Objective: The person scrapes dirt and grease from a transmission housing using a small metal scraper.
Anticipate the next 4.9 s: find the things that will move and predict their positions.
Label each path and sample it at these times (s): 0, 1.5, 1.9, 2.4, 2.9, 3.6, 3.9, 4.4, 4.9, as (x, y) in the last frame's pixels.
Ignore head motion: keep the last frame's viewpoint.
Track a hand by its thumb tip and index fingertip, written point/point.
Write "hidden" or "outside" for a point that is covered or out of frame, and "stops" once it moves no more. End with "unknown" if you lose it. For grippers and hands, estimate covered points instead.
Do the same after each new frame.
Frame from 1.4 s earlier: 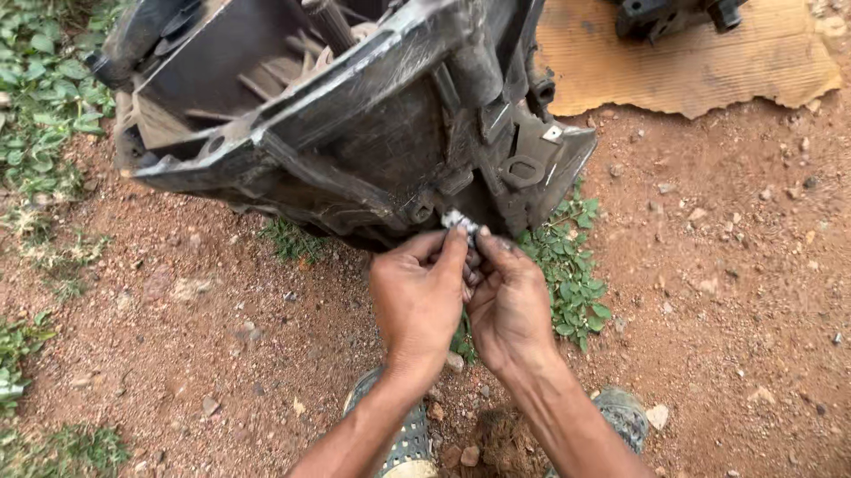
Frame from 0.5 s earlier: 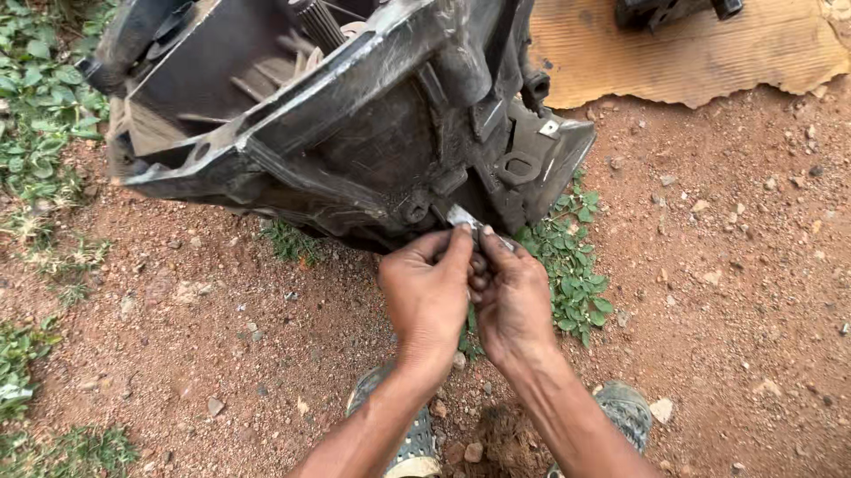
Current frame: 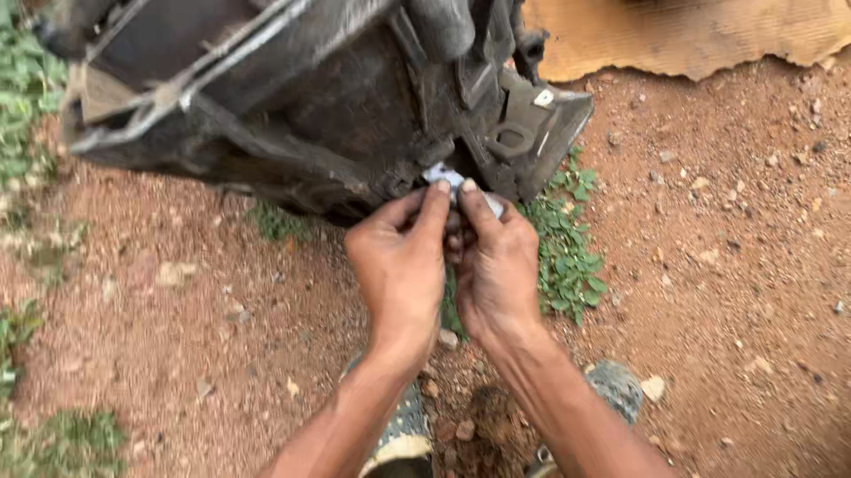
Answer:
small flat metal scraper blade: (455, 185) (463, 179) (464, 190) (463, 193) (459, 193) (464, 193) (463, 197) (459, 194) (469, 196)
left hand: (449, 197)/(462, 210) (456, 201)/(459, 196) (455, 201)/(463, 201) (450, 201)/(453, 209) (458, 205)/(463, 205) (463, 182)/(464, 187) (464, 188)/(469, 194) (469, 262)/(447, 270) (472, 203)/(488, 217)
right hand: (480, 201)/(470, 215) (472, 201)/(458, 221) (466, 206)/(458, 224) (463, 204)/(460, 233) (476, 202)/(469, 223) (476, 184)/(467, 210) (476, 184)/(464, 204) (480, 196)/(480, 224) (488, 205)/(484, 223)

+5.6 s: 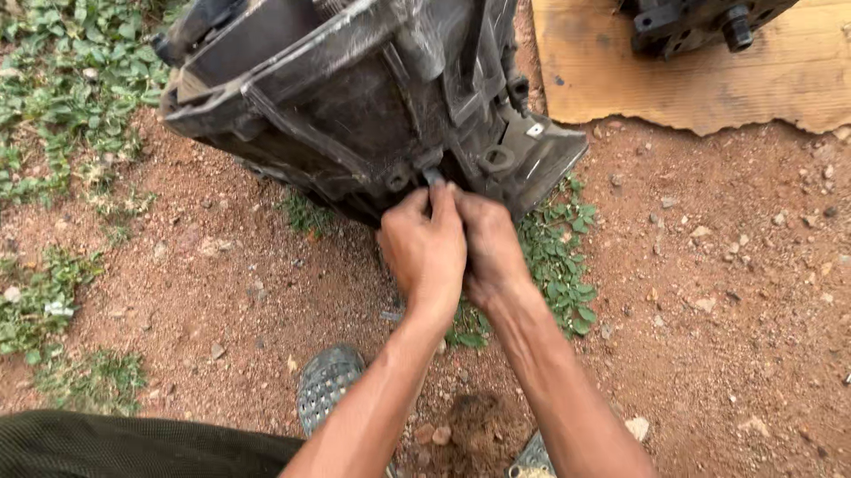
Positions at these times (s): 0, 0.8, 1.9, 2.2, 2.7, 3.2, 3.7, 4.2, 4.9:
small flat metal scraper blade: (435, 179) (432, 184) (454, 197) (442, 186) (447, 177) (437, 163) (427, 162) (438, 161) (432, 175)
left hand: (445, 190)/(449, 210) (443, 181)/(451, 207) (449, 195)/(466, 198) (434, 186)/(455, 192) (432, 186)/(463, 187) (437, 177)/(469, 171) (431, 174)/(462, 169) (434, 180)/(465, 174) (438, 193)/(467, 181)
right hand: (453, 198)/(434, 208) (456, 195)/(441, 201) (448, 210)/(460, 197) (438, 200)/(449, 204) (451, 193)/(473, 201) (439, 169)/(469, 182) (424, 166)/(453, 179) (433, 161)/(461, 175) (436, 187)/(471, 193)

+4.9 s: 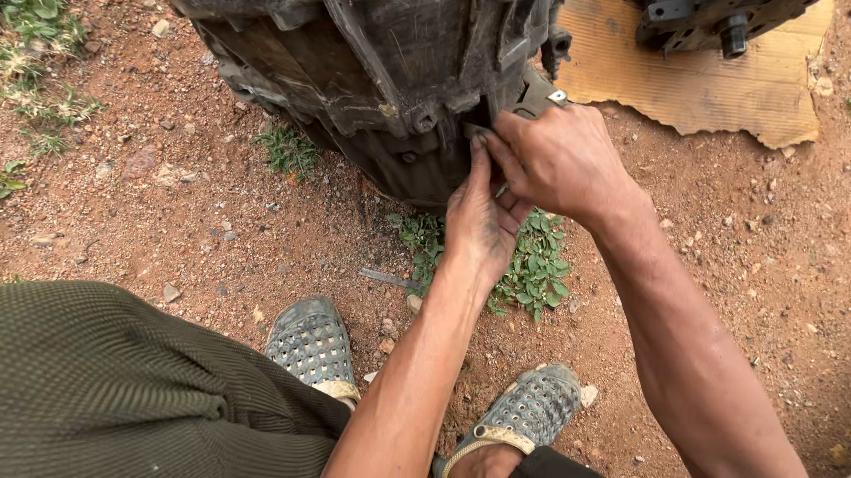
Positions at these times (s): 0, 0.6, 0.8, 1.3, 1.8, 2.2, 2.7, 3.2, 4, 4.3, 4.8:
small flat metal scraper blade: (477, 131) (472, 143) (475, 137) (476, 128) (491, 168) (493, 158) (484, 188) (488, 186) hidden hidden (490, 131)
left hand: (480, 153)/(507, 145) (480, 159)/(486, 159) (485, 144)/(477, 145) (498, 137)/(487, 159) (495, 178)/(500, 185) (492, 178)/(500, 172) (486, 202)/(484, 205) (487, 195)/(482, 212) (485, 150)/(480, 137) (479, 146)/(471, 137) (484, 147)/(483, 133)
right hand: (488, 144)/(519, 157) (488, 139)/(474, 170) (493, 148)/(474, 161) (495, 138)/(491, 152) (504, 170)/(501, 194) (503, 155)/(518, 176) (491, 202)/(474, 213) (493, 194)/(478, 209) (517, 134)/(513, 112) (507, 140)/(510, 124) (517, 137)/(519, 130)

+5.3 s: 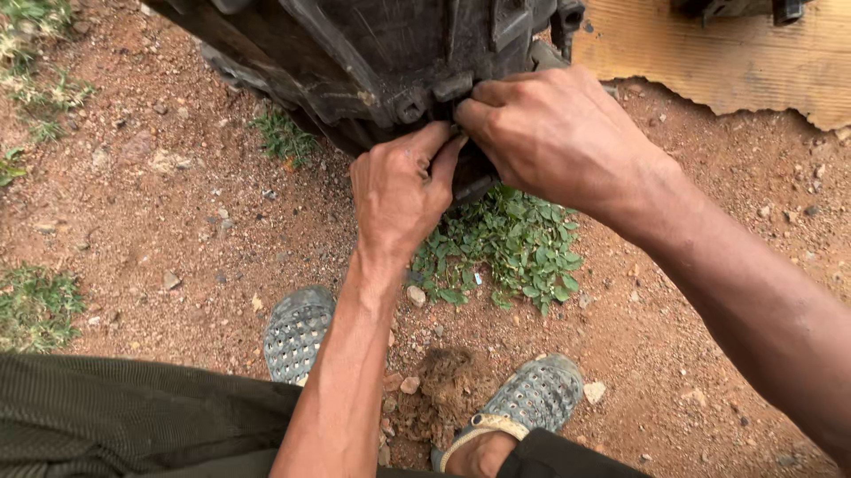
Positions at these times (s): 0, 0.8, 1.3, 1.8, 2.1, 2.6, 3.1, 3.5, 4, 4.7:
small flat metal scraper blade: (456, 127) (470, 130) (495, 177) (496, 171) (483, 178) (465, 174) (468, 168) (466, 175) (468, 175) (485, 157)
left hand: (454, 134)/(451, 128) (463, 145)/(457, 151) (494, 188)/(480, 191) (505, 183)/(516, 193) (487, 195)/(494, 198) (460, 191)/(446, 185) (466, 180)/(460, 190) (456, 198)/(451, 209) (465, 193)/(454, 203) (481, 181)/(471, 197)
right hand: (476, 124)/(492, 121) (492, 137)/(489, 134) (523, 186)/(529, 192) (517, 186)/(512, 197) (496, 197)/(481, 204) (454, 207)/(433, 208) (464, 201)/(436, 199) (465, 217)/(434, 211) (463, 210)/(441, 211) (478, 204)/(454, 205)

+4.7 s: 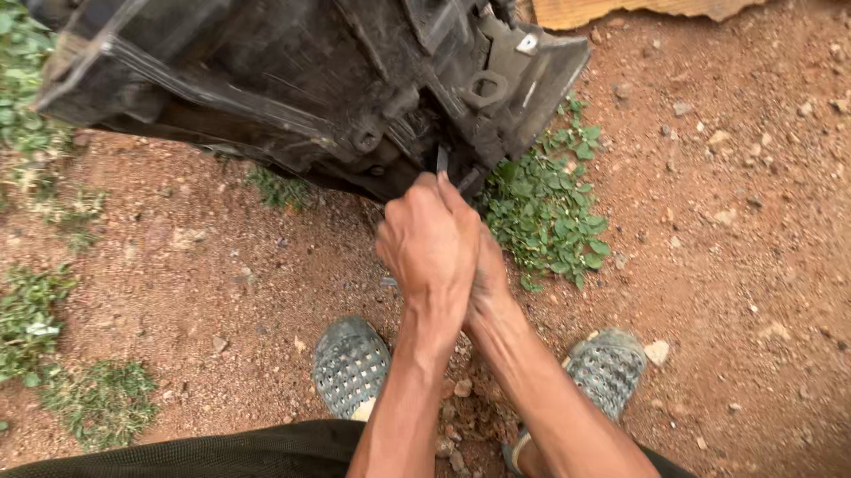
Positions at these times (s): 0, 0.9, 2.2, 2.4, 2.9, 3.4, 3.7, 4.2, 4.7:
small flat metal scraper blade: (441, 162) (435, 158) (427, 173) (430, 162) (435, 157) (418, 153) (388, 153) (389, 159) (397, 171)
left hand: (440, 189)/(440, 205) (429, 182)/(430, 202) (434, 181)/(431, 197) (430, 184)/(431, 202) (436, 174)/(438, 193) (413, 166)/(445, 154) (399, 161)/(422, 154) (396, 165)/(422, 148) (401, 177)/(419, 163)
right hand: (450, 209)/(429, 216) (434, 202)/(419, 213) (444, 204)/(422, 219) (438, 205)/(422, 218) (443, 194)/(430, 211) (423, 179)/(451, 192) (385, 179)/(428, 202) (384, 182)/(428, 197) (387, 191)/(436, 219)

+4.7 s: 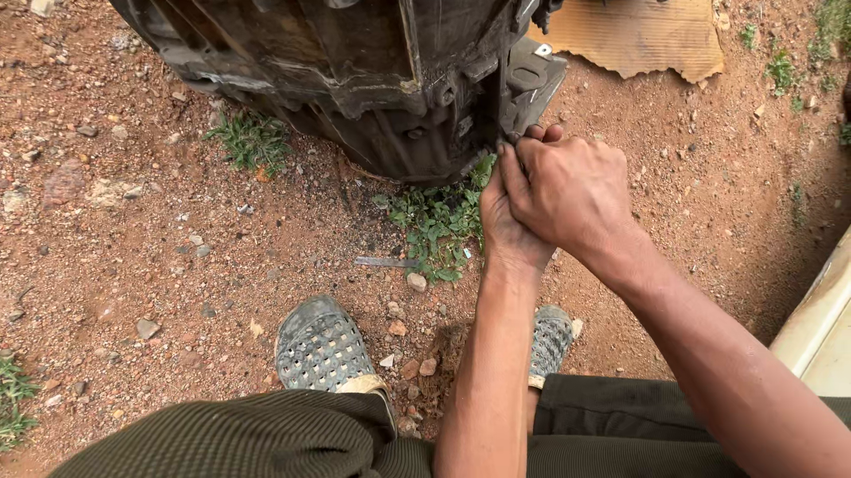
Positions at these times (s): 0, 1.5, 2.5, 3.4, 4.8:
small flat metal scraper blade: (507, 138) (502, 120) (518, 90) (497, 101) (553, 85)
left hand: (500, 146)/(534, 133) (496, 129)/(523, 125) (512, 106)/(557, 79) (492, 138)/(544, 118) (551, 97)/(557, 98)
right hand: (503, 154)/(537, 187) (507, 136)/(539, 181) (548, 106)/(561, 88) (498, 113)/(533, 130) (545, 119)/(566, 90)

